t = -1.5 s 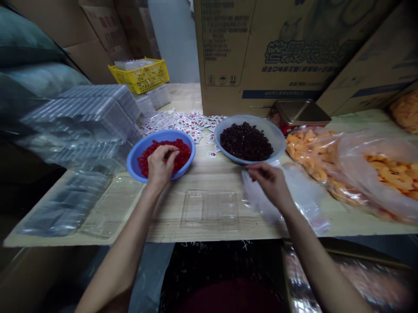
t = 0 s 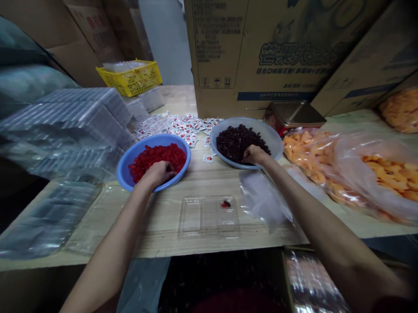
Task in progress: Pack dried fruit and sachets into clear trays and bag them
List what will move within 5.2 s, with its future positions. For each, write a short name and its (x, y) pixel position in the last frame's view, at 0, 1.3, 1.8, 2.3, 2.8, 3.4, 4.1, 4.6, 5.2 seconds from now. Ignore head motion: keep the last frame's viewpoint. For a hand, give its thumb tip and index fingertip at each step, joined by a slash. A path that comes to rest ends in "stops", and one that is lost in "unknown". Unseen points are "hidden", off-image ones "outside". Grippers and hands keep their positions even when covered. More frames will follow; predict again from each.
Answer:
white sachet with red print: (208, 158) (208, 158) (208, 158) (208, 158) (208, 158) (208, 158) (210, 165) (212, 208) (212, 204)
left hand: (173, 175)/(173, 176) (171, 171)/(170, 167) (174, 169)/(173, 163) (173, 163)/(176, 161) (175, 164)/(174, 164) (233, 229)/(233, 231) (211, 167)/(210, 165) (213, 206)/(213, 206) (216, 157)/(218, 157)
right hand: (242, 163)/(245, 161) (245, 215)/(241, 215) (245, 227)/(241, 227) (246, 227)/(243, 229) (250, 232)/(248, 235) (240, 230)/(235, 228) (251, 229)/(246, 229) (241, 237)/(236, 236) (241, 230)/(235, 229)

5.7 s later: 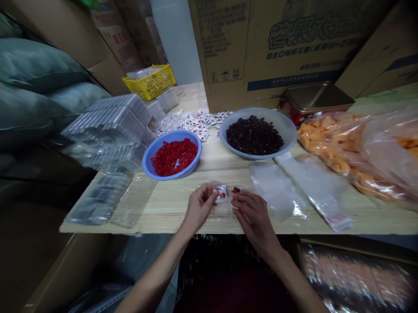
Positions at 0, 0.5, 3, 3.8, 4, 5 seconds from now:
orange dried fruit slice: hidden hidden (377, 169) (202, 191) stops
left hand: (218, 190)/(219, 192) (215, 205)/(215, 209) (204, 196)/(204, 189) (200, 195)/(200, 184) (200, 193)/(203, 185) unknown
right hand: (236, 210)/(229, 205) (231, 218)/(223, 209) (389, 172)/(397, 171) (217, 186)/(215, 183) (237, 193)/(233, 189) unknown

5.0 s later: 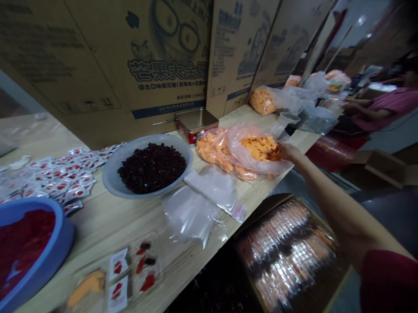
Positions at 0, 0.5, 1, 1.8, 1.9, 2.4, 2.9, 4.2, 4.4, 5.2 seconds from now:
clear plastic compartment tray: (116, 280) (116, 280) (116, 280) (116, 285) (115, 286) (109, 301) (121, 285) (128, 281) stops
dark dried fruit piece: (145, 246) (145, 246) (145, 246) (153, 244) (154, 245) hidden hidden (152, 252) stops
white sachet with red print: (118, 264) (118, 264) (118, 264) hidden hidden hidden (122, 270) (126, 267) stops
white sachet with red print: (118, 294) (118, 294) (118, 294) (112, 307) (111, 309) outside (116, 304) (126, 294) stops
orange dried fruit slice: (87, 287) (87, 287) (87, 287) (87, 287) (87, 287) (85, 293) (92, 285) (101, 279) stops
orange dried fruit slice: hidden hidden (230, 184) (93, 303) (94, 303) (88, 306) outside (92, 308) stops

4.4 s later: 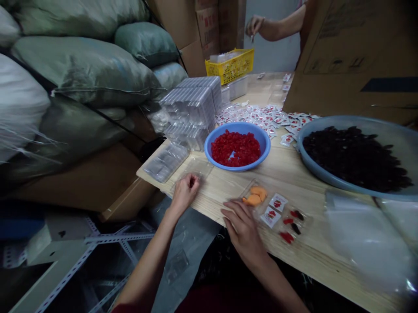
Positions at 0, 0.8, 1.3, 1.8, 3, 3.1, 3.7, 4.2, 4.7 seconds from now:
clear plastic tray lid: (191, 177) (203, 223) (207, 225) (226, 235) (213, 243) (215, 248) (260, 270) (322, 284) (273, 210)
left hand: (197, 180)/(197, 182) (203, 180)/(203, 181) (225, 221)/(224, 226) (248, 238)/(248, 241) (190, 177)/(191, 179) (195, 176)/(196, 177) (260, 294)/(291, 282) (265, 259)/(275, 215) (258, 195)/(255, 179)
right hand: (230, 217)/(221, 211) (228, 236)/(212, 222) (241, 246)/(236, 231) (260, 225)/(235, 210) (235, 226)/(232, 217) (240, 232)/(237, 220) (283, 248)/(274, 231) outside/(343, 303) (302, 243)/(308, 225)

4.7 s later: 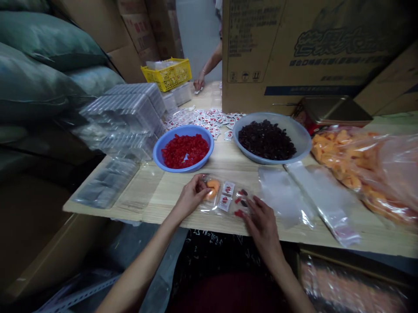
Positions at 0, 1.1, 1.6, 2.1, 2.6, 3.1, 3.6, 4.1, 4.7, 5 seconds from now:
clear plastic compartment tray: (225, 197) (234, 227) (210, 206) (212, 205) (227, 201) (251, 200) (248, 208) (243, 197) (249, 209) (253, 212)
red dried fruit piece: (240, 193) (247, 209) (220, 187) (222, 187) (237, 183) hidden hidden hidden hidden hidden
dark dried fruit piece: (244, 192) (251, 207) (222, 182) (224, 182) (238, 178) hidden hidden hidden hidden hidden
red dried fruit piece: hidden (250, 220) (225, 195) (227, 194) (242, 191) (268, 191) (263, 188) (257, 185) (263, 201) hidden
dark dried fruit piece: (244, 203) hidden (230, 194) (233, 192) (247, 191) (275, 190) (269, 187) (264, 184) (269, 201) hidden
red dried fruit piece: (239, 213) (258, 236) (234, 204) (237, 202) (251, 201) (280, 202) (272, 210) (269, 195) (274, 210) (277, 217)
white sachet with red print: (228, 189) (231, 214) (208, 195) (210, 194) (224, 191) (249, 189) (248, 198) (238, 185) (248, 200) (254, 204)
white sachet with red print: (225, 203) (237, 236) (216, 210) (218, 209) (232, 206) (260, 206) (258, 214) (250, 203) (259, 217) (261, 222)
orange dried fruit slice: (214, 184) (212, 218) (193, 205) (197, 205) (210, 200) (232, 197) (230, 204) (222, 197) (231, 207) (234, 208)
orange dried fruit slice: (210, 194) (213, 237) (198, 221) (201, 220) (214, 217) (238, 214) (237, 222) (230, 213) (238, 226) (240, 227)
clear plastic tray lid: (225, 197) (235, 227) (212, 206) (214, 205) (228, 201) (253, 200) (249, 208) (245, 197) (251, 208) (255, 212)
clear plastic bag: (282, 195) (282, 195) (278, 188) (278, 187) (279, 190) (280, 189) (280, 189) (276, 187) stops
left hand: (210, 188)/(206, 175) (221, 225)/(219, 214) (203, 213)/(203, 201) (205, 213)/(206, 202) (219, 209)/(219, 200) (240, 203)/(238, 196) (243, 209)/(237, 200) (233, 202)/(229, 194) (242, 213)/(233, 199) (245, 216)/(236, 200)
right hand: (247, 215)/(248, 199) (259, 213)/(260, 194) (283, 213)/(282, 207) (283, 204)/(285, 210) (291, 206)/(296, 208) (282, 203)/(288, 208) (285, 202)/(285, 205) (280, 203)/(282, 207) (279, 196)/(280, 198) (277, 190)/(278, 195)

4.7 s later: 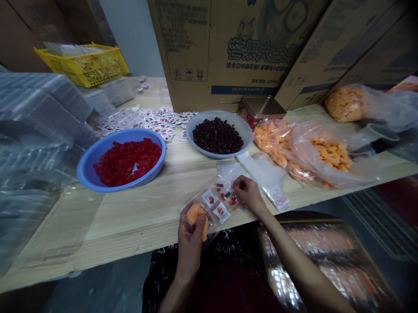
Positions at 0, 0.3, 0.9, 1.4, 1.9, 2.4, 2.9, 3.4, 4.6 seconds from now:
clear plastic compartment tray: (212, 207) (216, 210) (220, 203) (224, 200) (227, 199) (229, 201) (229, 201) (234, 195) (258, 188)
white sachet with red print: (210, 199) (215, 202) (219, 194) (220, 192) (226, 191) (227, 192) (226, 193) (232, 185) hidden
white sachet with red print: (221, 212) (223, 217) (228, 208) (231, 205) (234, 205) (237, 205) (238, 206) (242, 197) hidden
orange dried fruit slice: (195, 211) (198, 211) (203, 202) (207, 202) (213, 202) (213, 201) (213, 205) (220, 197) hidden
orange dried fruit slice: (204, 228) (206, 229) (210, 215) (215, 216) (221, 215) (222, 214) (222, 219) (229, 210) hidden
clear plastic tray lid: (212, 207) (216, 210) (220, 203) (224, 200) (227, 199) (229, 201) (229, 201) (234, 195) (258, 188)
clear plastic bag: (233, 177) (232, 178) (233, 179) (236, 182) (236, 181) (237, 183) (241, 184) (241, 187) (260, 186)
left hand: (204, 215)/(195, 203) (207, 217)/(198, 203) (212, 205)/(205, 195) (214, 204)/(208, 198) (221, 201)/(213, 196) (222, 203)/(215, 196) (221, 206)/(215, 201) (224, 200)/(219, 195) (241, 214)/(237, 200)
right hand: (236, 187)/(237, 189) (234, 182)/(235, 186) (234, 183)/(233, 185) (250, 201)/(248, 204) (236, 197)/(236, 192) (238, 179)/(234, 180) (250, 197)/(249, 197) (240, 212)/(235, 214) (271, 208)/(259, 190)

